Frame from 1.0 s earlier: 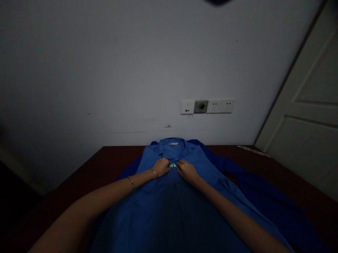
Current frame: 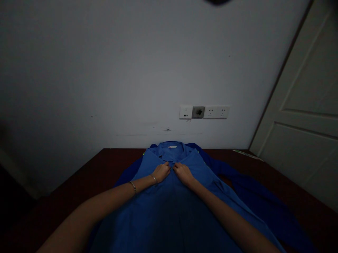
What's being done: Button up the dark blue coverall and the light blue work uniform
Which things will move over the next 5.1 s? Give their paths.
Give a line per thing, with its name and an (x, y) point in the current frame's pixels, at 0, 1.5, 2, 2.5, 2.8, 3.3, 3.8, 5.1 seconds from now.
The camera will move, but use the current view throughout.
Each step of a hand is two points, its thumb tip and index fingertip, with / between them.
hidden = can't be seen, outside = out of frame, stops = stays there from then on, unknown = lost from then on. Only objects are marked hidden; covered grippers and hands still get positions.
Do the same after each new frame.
light blue work shirt: (174, 198) (186, 246) (187, 228) (178, 177) (173, 176) (174, 175) (175, 173) (175, 172)
left hand: (170, 170)/(170, 172) outside (72, 235)/(93, 214) (131, 145)/(131, 141) (135, 154)/(135, 154) (138, 152)/(137, 153) (131, 158)/(127, 162) (117, 194)/(108, 199)
right hand: (175, 170)/(174, 170) outside unknown

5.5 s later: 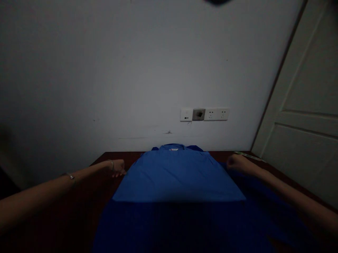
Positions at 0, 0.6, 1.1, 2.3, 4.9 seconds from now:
light blue work shirt: (177, 174) (175, 178) (175, 179) (187, 163) (294, 201)
left hand: (127, 174)/(121, 174) (151, 157)/(154, 154) (152, 158)/(153, 155) (146, 137)/(148, 138) (185, 147)/(183, 143)
right hand: (228, 168)/(228, 169) (197, 156)/(193, 149) (197, 158)/(193, 152) (231, 142)/(229, 138) (268, 181)/(265, 182)

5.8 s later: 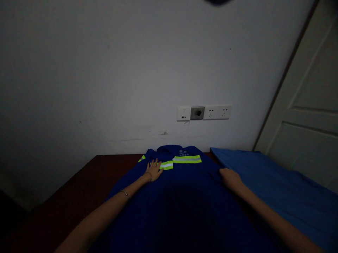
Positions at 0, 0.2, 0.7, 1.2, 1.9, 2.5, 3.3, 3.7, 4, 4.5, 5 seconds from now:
dark blue coverall with reflective stripes: (177, 197) (178, 197) (177, 195) (174, 192) (172, 193) (169, 196) (167, 203) (170, 209) (172, 219) (175, 227) (172, 221)
left hand: (163, 169)/(161, 162) (163, 169)/(161, 162) (167, 160)/(166, 160) (169, 162)/(168, 162) (160, 158)/(161, 159) unknown
right hand: (225, 175)/(221, 176) (220, 176)/(218, 176) (210, 178)/(207, 176) (176, 161)/(173, 161) (168, 165)/(170, 163) (171, 170)/(171, 167) (186, 162)/(185, 157) (191, 179)/(188, 174) (223, 235)/(218, 225) (248, 234)/(240, 230) (176, 172)/(178, 167)

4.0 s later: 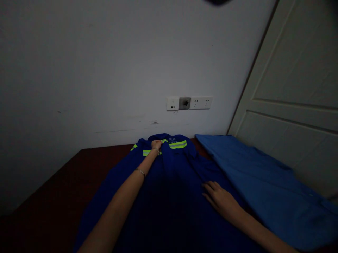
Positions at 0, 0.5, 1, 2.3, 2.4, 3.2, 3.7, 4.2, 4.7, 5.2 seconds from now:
dark blue coverall with reflective stripes: (166, 190) (169, 190) (167, 188) (168, 180) stops
left hand: (162, 139)/(162, 140) (162, 146)/(160, 142) (163, 143)/(161, 139) (164, 158)/(164, 156) (164, 158)/(164, 157) (164, 159)/(164, 159) (163, 157)/(163, 158) (166, 150)/(166, 150) (168, 149)/(169, 148) (168, 151)/(168, 146)
right hand: (204, 193)/(201, 188) (221, 189)/(216, 188) (167, 153)/(169, 149) (174, 144)/(172, 145) (173, 144)/(172, 147) (173, 145)/(171, 147) (174, 145)/(172, 147) (173, 144)/(172, 144) (171, 147)/(169, 147) (173, 145)/(171, 145)

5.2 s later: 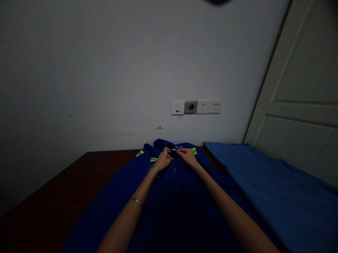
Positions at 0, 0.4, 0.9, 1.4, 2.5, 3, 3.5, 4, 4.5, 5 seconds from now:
dark blue coverall with reflective stripes: (172, 195) (172, 196) (172, 196) (172, 196) (172, 197) (172, 198) (171, 198) (172, 199) (173, 208) (173, 208)
left hand: (172, 159)/(171, 153) (172, 157)/(173, 155) (171, 157)/(173, 155) (171, 157)/(172, 155) (174, 153)/(170, 160) (173, 159)/(170, 163) (170, 161)/(171, 162) (168, 149)/(168, 149) (169, 188)/(169, 186) (172, 191)/(171, 187)
right hand: (178, 152)/(175, 152) (177, 153)/(174, 155) (176, 154)/(174, 156) (177, 156)/(175, 156) (176, 156)/(175, 157) (176, 157)/(175, 158) (176, 159)/(175, 160) (176, 154)/(174, 152) (182, 179)/(178, 179) (184, 181)/(179, 181)

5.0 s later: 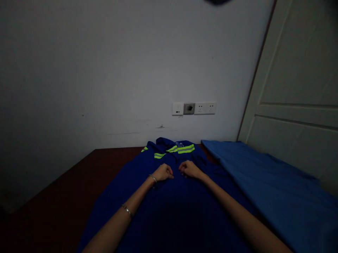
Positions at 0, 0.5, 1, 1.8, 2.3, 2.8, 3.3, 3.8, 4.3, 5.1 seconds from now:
left hand: (173, 179)/(173, 176) (166, 173)/(164, 172) (166, 174)/(164, 172) (171, 169)/(170, 167) (173, 173)/(173, 172) (174, 171)/(175, 171) (175, 171)/(176, 173) (176, 166)/(178, 167) (176, 168)/(175, 168) (172, 170)/(175, 171)
right hand: (184, 171)/(179, 171) (183, 171)/(179, 170) (171, 170)/(174, 167) (186, 166)/(183, 161) (185, 169)/(183, 165) (180, 170)/(177, 168) (179, 170)/(176, 169) (180, 166)/(178, 166) (180, 168)/(178, 168) (178, 169)/(178, 171)

